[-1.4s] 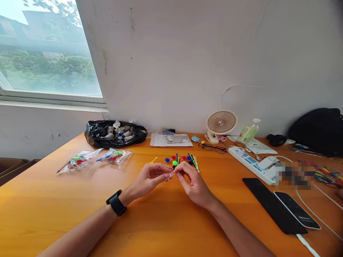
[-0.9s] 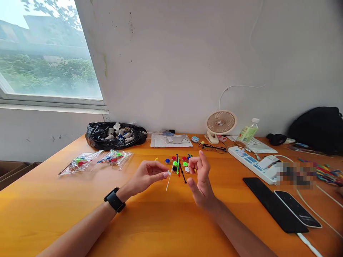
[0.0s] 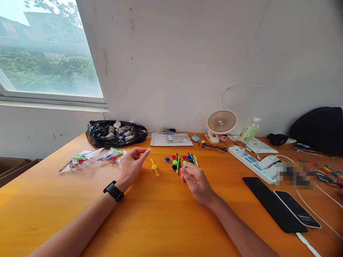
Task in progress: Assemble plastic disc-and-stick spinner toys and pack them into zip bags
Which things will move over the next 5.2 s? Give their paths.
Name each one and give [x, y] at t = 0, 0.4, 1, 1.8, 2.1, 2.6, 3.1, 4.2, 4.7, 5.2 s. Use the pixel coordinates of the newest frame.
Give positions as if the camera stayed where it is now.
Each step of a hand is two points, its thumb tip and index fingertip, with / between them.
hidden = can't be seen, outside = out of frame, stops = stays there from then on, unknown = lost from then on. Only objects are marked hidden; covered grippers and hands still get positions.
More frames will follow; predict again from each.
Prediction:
white disc-and-stick spinner: [148, 151] [142, 146] [165, 175] [154, 168] [150, 165] stops
black plastic disc: [174, 167] [174, 167] [174, 167] [174, 170] [173, 177] [168, 173] [171, 173] [171, 172] [149, 148] [138, 146]
black plastic stick: [181, 167] hidden hidden [180, 162] [179, 164] [179, 167] [173, 174] [178, 174] [152, 147] [139, 146]
left hand: [150, 151]/[148, 152] [143, 146]/[143, 144] [167, 178]/[167, 175] [165, 173]/[171, 169] [171, 181]/[175, 177] [173, 179]/[171, 172] [174, 179]/[177, 171] [171, 173]/[172, 168] [148, 150]/[146, 147] [142, 147]/[139, 143]
right hand: [182, 168]/[186, 184] [180, 169]/[175, 165] [183, 172]/[183, 175] [181, 170]/[172, 169] [179, 169]/[176, 161] [177, 168]/[176, 169] [174, 175]/[175, 176] [185, 168]/[188, 151] [183, 170]/[188, 185] [180, 167]/[183, 179]

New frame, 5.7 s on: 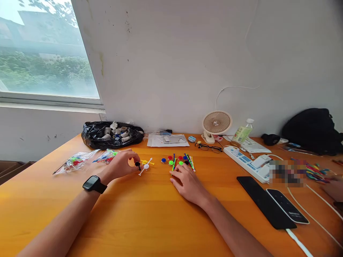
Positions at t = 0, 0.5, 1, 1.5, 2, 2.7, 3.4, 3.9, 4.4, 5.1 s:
green plastic disc: [171, 163] [171, 163] [171, 163] [171, 163] [171, 163] [162, 178] [167, 181] stops
green plastic stick: [174, 165] [174, 165] [174, 165] [175, 161] [177, 162] [168, 175] [164, 180] [164, 180] stops
left hand: [141, 166]/[139, 164] [142, 164]/[142, 160] [148, 165]/[152, 161] [147, 165]/[149, 157] [160, 178]/[164, 178] [166, 183]/[168, 172] [168, 183]/[169, 181] [165, 183]/[166, 183] [167, 187]/[168, 183] [161, 173]/[164, 168]
right hand: [172, 179]/[169, 176] [172, 179]/[171, 184] [177, 177]/[175, 180] [181, 171]/[175, 166] [186, 168]/[182, 172] [176, 173]/[176, 177] [172, 179]/[168, 182] [172, 183]/[169, 189] [170, 181]/[168, 180] [185, 158]/[183, 162]

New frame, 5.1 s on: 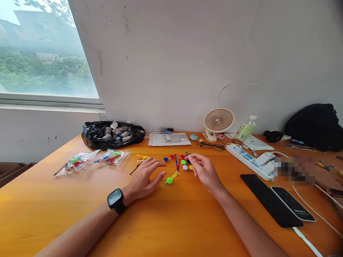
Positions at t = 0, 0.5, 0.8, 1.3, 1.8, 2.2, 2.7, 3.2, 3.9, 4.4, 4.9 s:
green plastic disc: [169, 181] [169, 181] [169, 181] [169, 181] [169, 181] [170, 180] [169, 181] [170, 183] [162, 170] [156, 162] [156, 162]
green plastic stick: [172, 178] [172, 178] [172, 178] [172, 178] [172, 178] [172, 183] [172, 184] [173, 186] [164, 167] [158, 162] [158, 162]
red plastic disc: [172, 156] [172, 156] [172, 156] [172, 156] [172, 156] [172, 156] [172, 156] [172, 156] [173, 161] [171, 186] [166, 177]
red plastic stick: [179, 166] [179, 166] [178, 170] [182, 156] [188, 152] [186, 157] [181, 157] [179, 161] [175, 164] [175, 182] [165, 171]
left hand: [164, 173]/[167, 167] [164, 172]/[168, 169] [164, 173]/[169, 169] [165, 175]/[169, 170] [167, 178]/[172, 172] [169, 183]/[175, 175] [171, 188]/[177, 180] [172, 193]/[178, 184] [160, 172]/[165, 170] [171, 189]/[175, 180] [172, 182]/[170, 179]
right hand: [188, 156]/[186, 161] [181, 166]/[179, 169] [180, 165]/[179, 168] [186, 158]/[184, 160] [192, 158]/[183, 151] [186, 157]/[183, 155] [187, 160]/[182, 162] [181, 162]/[176, 164] [180, 166]/[182, 174] [182, 177]/[192, 182] [178, 173]/[175, 175]

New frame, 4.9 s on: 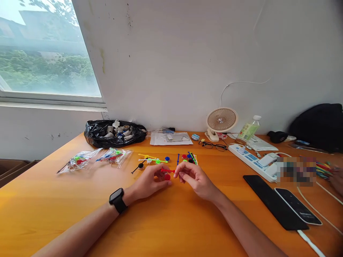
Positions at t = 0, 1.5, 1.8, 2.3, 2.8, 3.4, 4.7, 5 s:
red plastic disc: [167, 177] [170, 175] [168, 173] [164, 165] [138, 140] [138, 144] hidden [151, 168]
red plastic stick: [169, 171] [171, 173] [170, 175] [165, 166] [136, 137] [138, 144] hidden [154, 169]
blue plastic stick: [178, 160] [178, 160] [178, 160] [178, 160] [178, 160] [175, 177] [170, 184] [170, 184]
left hand: [173, 182]/[171, 178] [171, 177]/[173, 176] [168, 176]/[168, 173] [164, 167]/[162, 165] [137, 141]/[138, 140] [138, 144]/[138, 145] [147, 167]/[154, 167] [153, 164]/[156, 165]
right hand: [179, 173]/[177, 175] [176, 171]/[174, 173] [185, 165]/[182, 150] [181, 164]/[184, 179] [176, 169]/[175, 164] [177, 174]/[176, 177] [176, 179]/[177, 182] [177, 179]/[178, 182]

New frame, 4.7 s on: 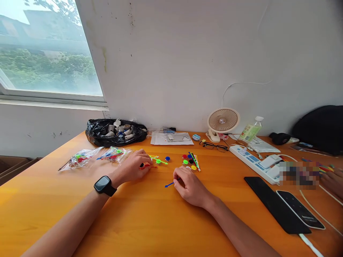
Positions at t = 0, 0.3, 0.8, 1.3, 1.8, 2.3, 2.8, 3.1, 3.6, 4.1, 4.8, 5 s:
red plastic disc: hidden [151, 167] [146, 152] [148, 155] stops
red plastic stick: hidden [155, 168] [146, 153] stops
blue plastic disc: [168, 158] [168, 158] [168, 158] [168, 158] [168, 158] [168, 158] [168, 158] [168, 158] [168, 158] [168, 158] [173, 172] [172, 183]
blue plastic stick: [170, 184] [170, 183] [170, 184] [170, 184] [170, 174] [180, 158] [179, 160] [179, 156] [171, 161] [172, 161] [177, 172] [179, 178]
left hand: [148, 166]/[155, 166] [153, 163]/[157, 164] [147, 150]/[146, 152] [147, 153]/[148, 152] [143, 147]/[144, 146] [165, 175]/[170, 178] [165, 183]/[172, 186] [165, 183]/[172, 186] [166, 182]/[172, 184] [166, 182]/[172, 185] [168, 179]/[172, 176] [174, 192]/[173, 180]
right hand: [177, 179]/[177, 182] [177, 179]/[178, 182] [177, 181]/[178, 183] [177, 180]/[178, 183] [178, 174]/[176, 176] [183, 165]/[177, 163] [181, 163]/[179, 162] [184, 162]/[179, 156] [180, 169]/[173, 169] [180, 170]/[174, 172] [182, 169]/[187, 177] [185, 172]/[190, 182]

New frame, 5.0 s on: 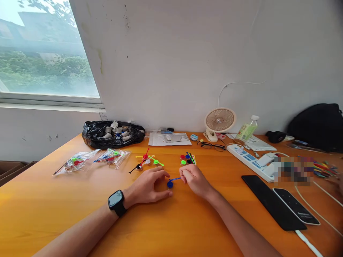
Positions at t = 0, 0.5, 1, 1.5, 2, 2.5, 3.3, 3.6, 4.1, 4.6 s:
blue plastic disc: [170, 184] [173, 186] [167, 174] [165, 171] [166, 172] [167, 170] [156, 154] [149, 149] [163, 166] [168, 174]
blue plastic stick: [176, 179] [173, 161] [166, 176] [163, 172] [168, 173] [168, 173] [156, 155] [150, 151] [165, 167] [167, 172]
left hand: [172, 193]/[171, 181] [173, 193]/[178, 185] [171, 180]/[171, 173] [166, 174]/[168, 170] [168, 175]/[170, 172] [167, 171]/[168, 167] [155, 155]/[155, 153] [147, 149]/[149, 148] [161, 163]/[162, 161] [167, 173]/[168, 171]
right hand: [183, 172]/[187, 183] [175, 165]/[177, 166] [171, 175]/[171, 179] [175, 172]/[170, 174] [176, 170]/[173, 173] [182, 169]/[178, 153] [184, 164]/[186, 186] [182, 165]/[185, 185] [176, 173]/[173, 165] [171, 178]/[169, 175]

